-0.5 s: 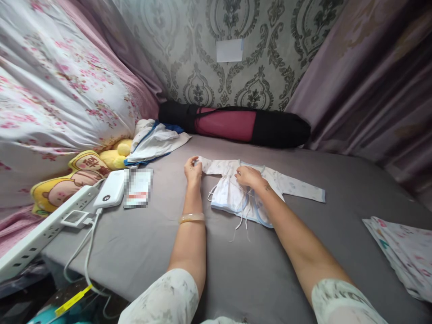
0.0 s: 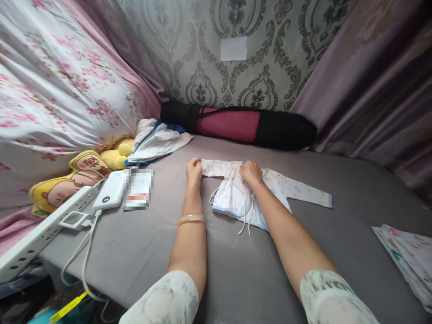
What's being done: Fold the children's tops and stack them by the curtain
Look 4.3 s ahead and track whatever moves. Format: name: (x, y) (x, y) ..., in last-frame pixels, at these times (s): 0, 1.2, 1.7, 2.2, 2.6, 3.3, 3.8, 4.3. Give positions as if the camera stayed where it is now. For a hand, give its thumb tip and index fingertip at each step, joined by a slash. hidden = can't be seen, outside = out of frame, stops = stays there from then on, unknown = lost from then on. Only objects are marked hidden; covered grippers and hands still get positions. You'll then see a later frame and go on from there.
left hand: (198, 164)/(201, 159) (201, 167)/(201, 158) (196, 164)/(198, 155) (197, 166)/(197, 157) (197, 170)/(197, 160) (211, 168)/(212, 166) (218, 169)/(219, 165) (219, 170)/(220, 168)
right hand: (243, 166)/(244, 166) (245, 169)/(241, 168) (226, 170)/(230, 163) unknown

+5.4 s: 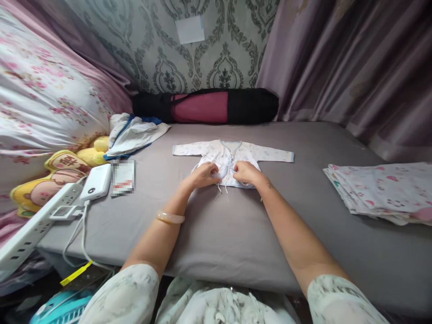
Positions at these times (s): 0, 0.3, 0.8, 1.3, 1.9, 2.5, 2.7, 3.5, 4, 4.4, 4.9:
left hand: (220, 180)/(219, 174) (219, 177)/(219, 177) (228, 172)/(228, 176) (224, 180)/(226, 187) (208, 171)/(205, 169) (202, 180)/(201, 167) (199, 179)/(201, 169) (213, 164)/(211, 168) (232, 157)/(228, 161) stops
right hand: (238, 177)/(234, 176) (237, 169)/(240, 170) (236, 161)/(233, 157) (227, 163)/(224, 160) (250, 162)/(250, 168) (249, 188)/(259, 189) (253, 187)/(260, 189) (245, 166)/(244, 165) (238, 150)/(235, 153) (237, 153)/(230, 151) (236, 147)/(233, 147)

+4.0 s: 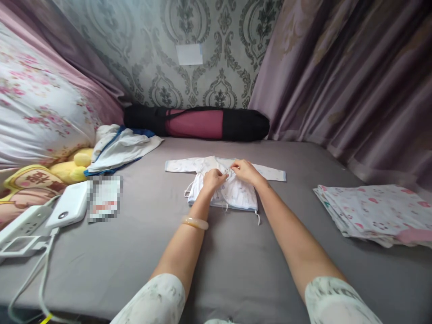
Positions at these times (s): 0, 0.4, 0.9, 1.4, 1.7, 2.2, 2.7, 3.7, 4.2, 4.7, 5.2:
left hand: (227, 175)/(224, 178) (228, 177)/(224, 178) (226, 176)/(224, 178) (218, 178)/(218, 171) (218, 179)/(218, 173) (216, 180)/(223, 173) (219, 183)/(222, 176) unknown
right hand: (234, 169)/(230, 171) (232, 171)/(225, 168) (231, 164)/(228, 165) (229, 168)/(226, 166) (225, 172)/(225, 169) (230, 164)/(230, 163) (227, 173)/(231, 166) (215, 191)/(217, 180) unknown

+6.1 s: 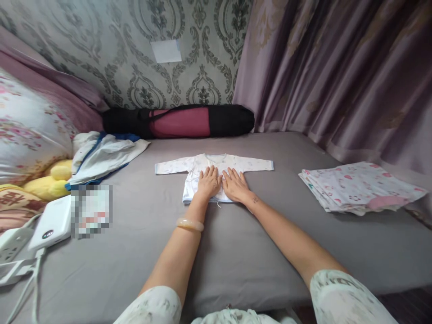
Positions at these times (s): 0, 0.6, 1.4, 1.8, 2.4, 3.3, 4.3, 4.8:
left hand: (220, 176)/(217, 168) (225, 178)/(218, 168) (211, 179)/(198, 172) (214, 180)/(199, 173) (213, 180)/(198, 175) (219, 173)/(214, 164) (241, 167)/(239, 160) (242, 169)/(239, 163)
right hand: (223, 181)/(223, 172) (220, 163)/(223, 157) (198, 166)/(196, 164) (196, 163)/(196, 156) (225, 149)/(223, 144) (271, 162)/(273, 162) (264, 144)/(264, 143) (250, 144)/(249, 142)

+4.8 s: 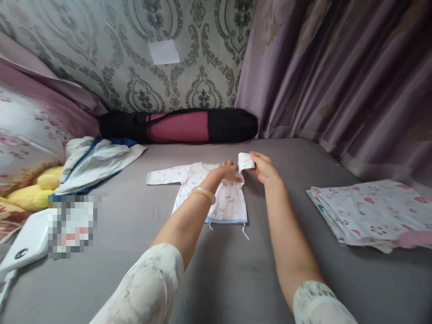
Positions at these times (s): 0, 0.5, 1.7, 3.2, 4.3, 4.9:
left hand: (241, 182)/(238, 174) (210, 170)/(211, 167) (205, 174)/(208, 167) (170, 173)/(169, 173) (155, 175)/(152, 176) (155, 163)/(157, 160)
right hand: (250, 155)/(249, 153) (234, 160)/(235, 159) (223, 177)/(224, 169) (203, 179)/(205, 172) (189, 172)/(186, 172) (177, 178)/(184, 168)

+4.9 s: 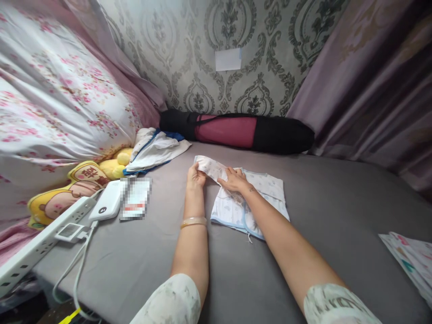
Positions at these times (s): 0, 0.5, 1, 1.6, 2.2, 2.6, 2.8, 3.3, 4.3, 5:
left hand: (201, 160)/(203, 158) (217, 158)/(219, 158) (244, 169)/(242, 170) (238, 166)/(242, 167) (229, 183)/(236, 174) (233, 180)/(236, 175) (237, 178)/(239, 172) (241, 181)/(244, 178) (245, 180)/(236, 172) (250, 183)/(236, 173)
right hand: (218, 179)/(224, 171) (241, 168)/(239, 164) (262, 176)/(256, 177) (260, 175)/(261, 168) (264, 184)/(258, 174) (264, 187)/(260, 180) (262, 185)/(259, 178) (246, 187)/(243, 177) (252, 183)/(255, 178) (257, 185)/(261, 178)

